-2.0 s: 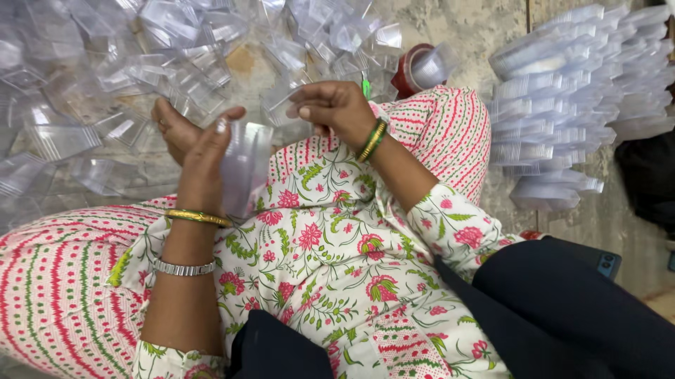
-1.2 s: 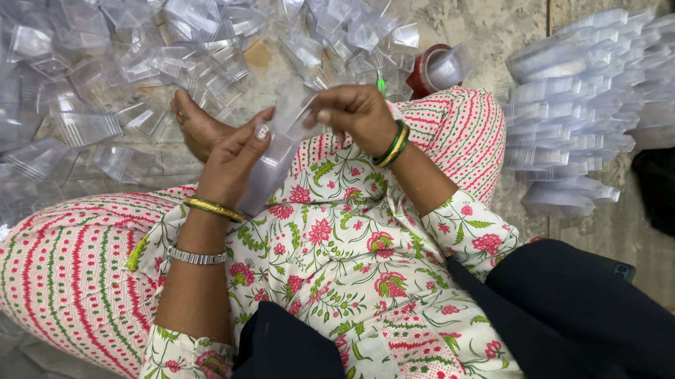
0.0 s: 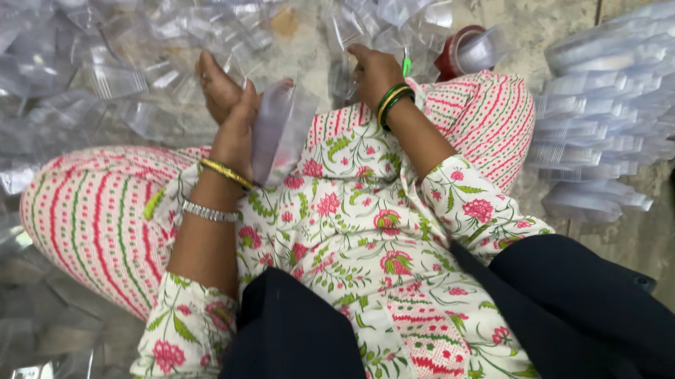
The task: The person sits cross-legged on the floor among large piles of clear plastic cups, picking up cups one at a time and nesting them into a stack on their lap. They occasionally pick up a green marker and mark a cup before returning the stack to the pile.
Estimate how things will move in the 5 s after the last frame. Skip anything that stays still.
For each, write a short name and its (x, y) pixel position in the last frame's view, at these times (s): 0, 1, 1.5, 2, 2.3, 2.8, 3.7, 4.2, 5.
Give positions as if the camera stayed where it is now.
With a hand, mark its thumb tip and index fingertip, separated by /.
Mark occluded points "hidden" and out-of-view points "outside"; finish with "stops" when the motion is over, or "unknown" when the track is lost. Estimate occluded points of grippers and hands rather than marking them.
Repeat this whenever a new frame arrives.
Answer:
stack of clear plastic cups: (281, 133) (407, 232) (436, 221) (420, 211) (433, 198) (438, 196) (462, 154) (416, 183) (306, 106)
left hand: (249, 87)/(235, 72) (365, 196)/(331, 141) (373, 185)/(382, 135) (377, 172)/(344, 141) (396, 205)/(372, 155) (396, 203)/(382, 153) (364, 180)/(339, 144) (433, 218)/(390, 137) (330, 122)/(294, 77)
right hand: (362, 77)/(353, 52) (449, 274)/(463, 195) (431, 283)/(527, 230) (453, 255)/(437, 152) (460, 239)/(457, 146) (472, 230)/(469, 136) (462, 188)/(464, 120) (427, 238)/(426, 133) (415, 60)/(427, 54)

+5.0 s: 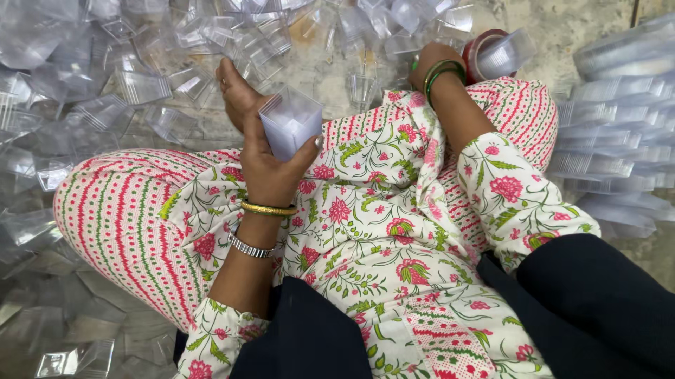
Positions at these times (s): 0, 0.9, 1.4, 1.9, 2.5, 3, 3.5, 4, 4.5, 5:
stack of clear plastic cups: (290, 126) (318, 174) (325, 209) (314, 182) (320, 196) (311, 172) (313, 177) (313, 170) (432, 168) (607, 179)
clear plastic cup: hidden hidden (369, 106) (369, 106) (366, 95) (364, 87) (339, 93) hidden hidden hidden
left hand: (314, 141)/(278, 99) (308, 148)/(323, 132) (320, 180)/(349, 177) (300, 148)/(334, 149) (301, 141)/(342, 152) (283, 120)/(325, 108) (282, 123)/(333, 117) (278, 158)/(262, 101) (266, 204)/(324, 143) (242, 190)/(296, 165)
right hand: (414, 74)/(427, 68) (367, 109)/(358, 98) (365, 184)/(352, 174) unknown

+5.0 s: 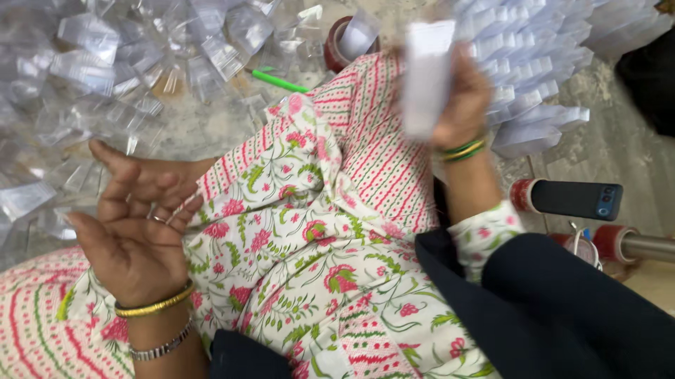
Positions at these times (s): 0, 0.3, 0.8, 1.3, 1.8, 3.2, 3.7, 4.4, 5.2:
stack of clear plastic cups: hidden hidden hidden hidden hidden hidden (54, 132) outside (11, 141)
clear plastic cup: hidden hidden hidden hidden hidden hidden hidden (68, 91) (93, 95)
left hand: (68, 223)/(137, 182) (49, 233)/(91, 202) (63, 194)/(82, 179) (35, 164)/(53, 150) (6, 123)/(9, 109) (26, 133)/(28, 126) (43, 127)/(29, 111) outside outside
right hand: (457, 50)/(417, 35) (430, 122)/(437, 90) (412, 89)/(406, 54) (410, 29)/(413, 27) (152, 15)/outside (166, 123)/(155, 113) (85, 104)/(77, 100) (85, 90)/(59, 80) (114, 100)/(97, 84)

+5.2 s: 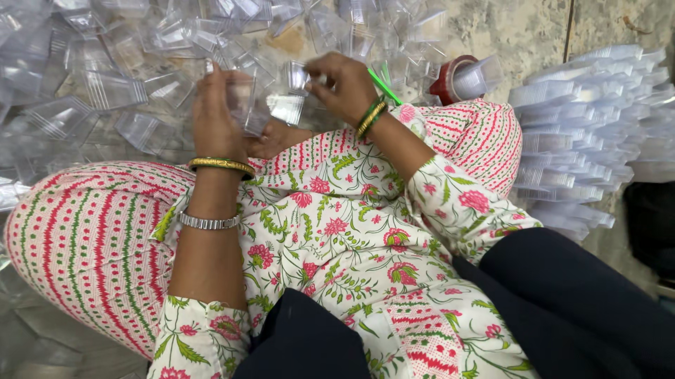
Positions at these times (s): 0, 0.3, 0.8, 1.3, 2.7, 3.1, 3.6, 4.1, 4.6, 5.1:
stack of clear plastic cups: (241, 100) (261, 112) (253, 126) (255, 125) (196, 106) (204, 105) (213, 101) (230, 110) (265, 128) (266, 128)
clear plastic cup: (284, 108) (294, 113) (312, 122) (319, 123) hidden hidden hidden hidden hidden hidden
clear plastic cup: hidden hidden hidden hidden hidden hidden (278, 82) (251, 62) hidden hidden
clear plastic cup: hidden hidden hidden hidden hidden hidden hidden hidden (330, 34) (319, 68)
left hand: (210, 73)/(234, 76) (226, 76)/(276, 81) (215, 75)/(274, 88) (208, 81)/(268, 95) (166, 75)/(161, 84) (173, 74)/(176, 79) (181, 67)/(189, 75) (221, 74)/(217, 81) (271, 95)/(262, 92) (263, 86)/(261, 95)
right hand: (310, 89)/(305, 70) (301, 115)/(292, 106) (313, 114)/(315, 104) (320, 120)/(323, 111) (354, 75)/(349, 66) (309, 79)/(303, 46) (280, 75)/(289, 78) (269, 69)/(267, 54) (343, 43)/(343, 25) (343, 64)/(342, 58)

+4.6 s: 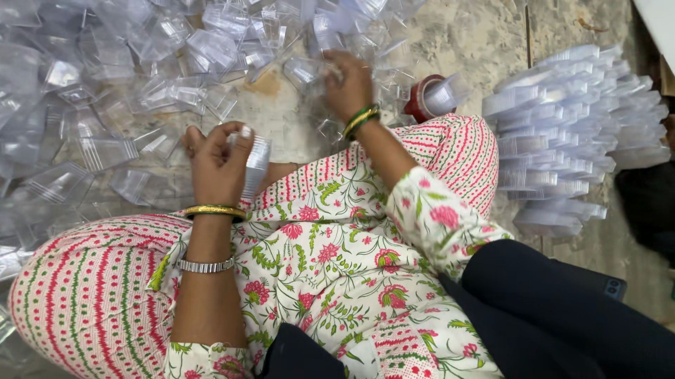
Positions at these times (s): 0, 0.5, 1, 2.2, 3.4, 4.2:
stack of clear plastic cups: (251, 166) (252, 166) (258, 166) (240, 145) (215, 148) (162, 140)
clear plastic cup: (304, 72) (299, 102) (283, 109) hidden hidden hidden
clear plastic cup: hidden (283, 132) (283, 132) (283, 132) (285, 147) hidden
left hand: (252, 135)/(244, 133) (244, 127)/(243, 136) (267, 142)/(250, 124) (233, 113)/(224, 107) (191, 124)/(175, 109) (122, 131)/(105, 114)
right hand: (317, 78)/(315, 62) (320, 96)/(319, 91) (304, 115)/(297, 103) (285, 57)/(301, 62) (308, 139)/(307, 124) (268, 120)/(266, 97)

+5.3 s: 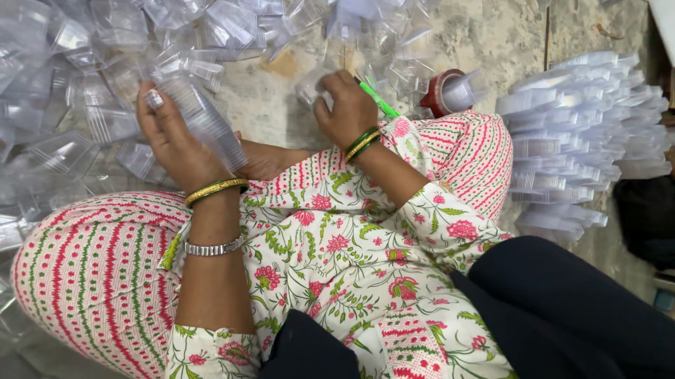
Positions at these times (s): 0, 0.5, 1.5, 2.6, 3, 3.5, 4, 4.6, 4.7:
stack of clear plastic cups: (202, 122) (264, 149) (293, 156) (300, 159) (297, 147) (270, 113) (275, 111) (279, 110) (280, 106)
clear plastic cup: (312, 88) (313, 92) (312, 126) hidden hidden hidden hidden hidden hidden
clear plastic cup: hidden hidden hidden hidden (357, 86) (315, 134) (321, 131) (336, 121) (350, 66)
left hand: (159, 100)/(155, 79) (254, 113)/(254, 102) (291, 127)/(300, 104) (290, 126)/(300, 120) (275, 115)/(274, 99) (266, 110)/(221, 76) (265, 113)/(240, 80) (309, 134)/(256, 91) (313, 129)/(267, 89)
right hand: (313, 100)/(315, 88) (335, 107)/(328, 95) (335, 136)/(323, 128) (341, 145)/(347, 133) (363, 107)/(367, 79) (304, 160)/(314, 78) (317, 157)/(317, 75) (332, 112)/(332, 79) (354, 88)/(355, 82)

